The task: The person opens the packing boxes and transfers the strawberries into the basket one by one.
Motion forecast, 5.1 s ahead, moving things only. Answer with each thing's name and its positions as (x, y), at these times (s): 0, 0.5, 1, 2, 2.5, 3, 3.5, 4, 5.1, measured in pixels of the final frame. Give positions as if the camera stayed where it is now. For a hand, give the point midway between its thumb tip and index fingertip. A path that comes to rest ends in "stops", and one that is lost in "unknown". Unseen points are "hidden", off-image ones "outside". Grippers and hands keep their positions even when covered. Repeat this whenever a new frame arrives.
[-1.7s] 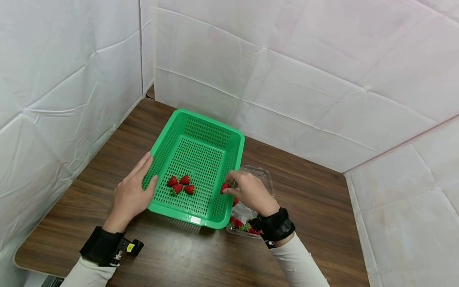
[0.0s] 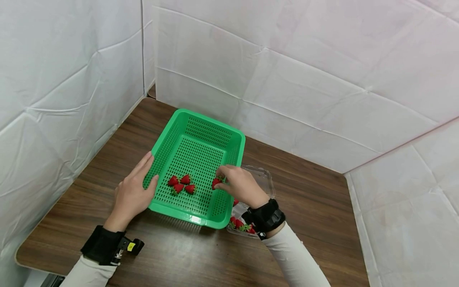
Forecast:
red strawberry: (216, 183) (212, 183) (205, 183) hidden hidden (183, 192) (182, 197) stops
right hand: (218, 182) (213, 181) (206, 182) (192, 187) (190, 191) (187, 191) (187, 193) (186, 190) (217, 177)

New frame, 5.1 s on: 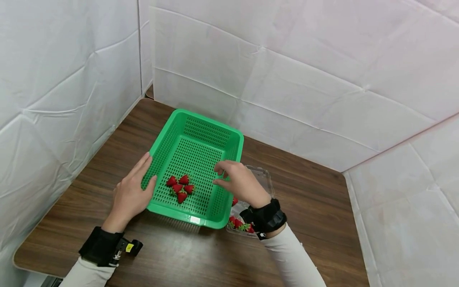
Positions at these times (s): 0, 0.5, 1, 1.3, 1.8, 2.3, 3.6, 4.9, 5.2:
right hand: (216, 177) (231, 184) (239, 192) (237, 196) (234, 199) (231, 199) (232, 208) (236, 203) (236, 198)

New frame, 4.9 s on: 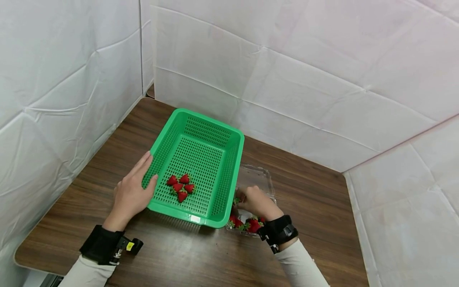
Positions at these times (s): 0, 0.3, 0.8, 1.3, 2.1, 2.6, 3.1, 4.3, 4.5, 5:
red strawberry: (237, 199) (239, 196) (242, 192) (243, 185) (231, 178) (227, 179) (224, 181) (215, 181) (213, 181) (207, 181)
right hand: (236, 202) (236, 197) (238, 194) (240, 189) (229, 180) (225, 182) (224, 184) (216, 184) (213, 184) (208, 185)

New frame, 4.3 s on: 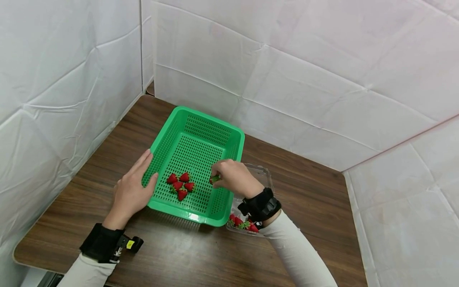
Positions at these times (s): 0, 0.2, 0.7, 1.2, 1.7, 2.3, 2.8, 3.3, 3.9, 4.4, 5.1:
red strawberry: (215, 179) (213, 179) (208, 180) (202, 180) (196, 184) (191, 193) hidden hidden (188, 204) stops
right hand: (216, 183) (214, 183) (208, 184) (202, 184) (198, 189) (195, 197) (196, 193) (196, 195) (194, 194) (201, 184) (230, 185)

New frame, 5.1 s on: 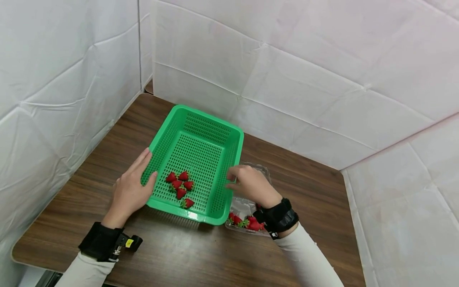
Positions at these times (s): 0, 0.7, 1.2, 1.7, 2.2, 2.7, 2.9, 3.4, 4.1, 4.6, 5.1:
right hand: (230, 184) (238, 196) (234, 205) (233, 212) (231, 218) (235, 218) (236, 217) (237, 214) (233, 208) stops

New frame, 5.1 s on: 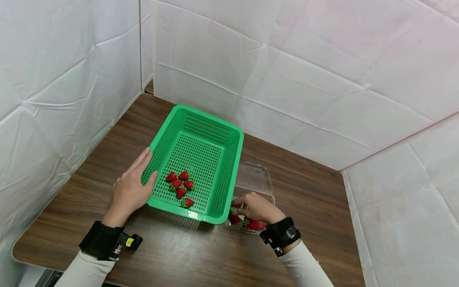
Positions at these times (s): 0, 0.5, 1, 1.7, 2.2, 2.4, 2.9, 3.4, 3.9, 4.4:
red strawberry: (235, 210) (234, 210) (236, 207) (239, 204) (240, 202) (239, 200) (237, 197) (234, 193) (229, 187) (225, 186)
right hand: (233, 208) (233, 207) (234, 205) (237, 200) (237, 197) (236, 196) (232, 196) (231, 196) (227, 191) (222, 189)

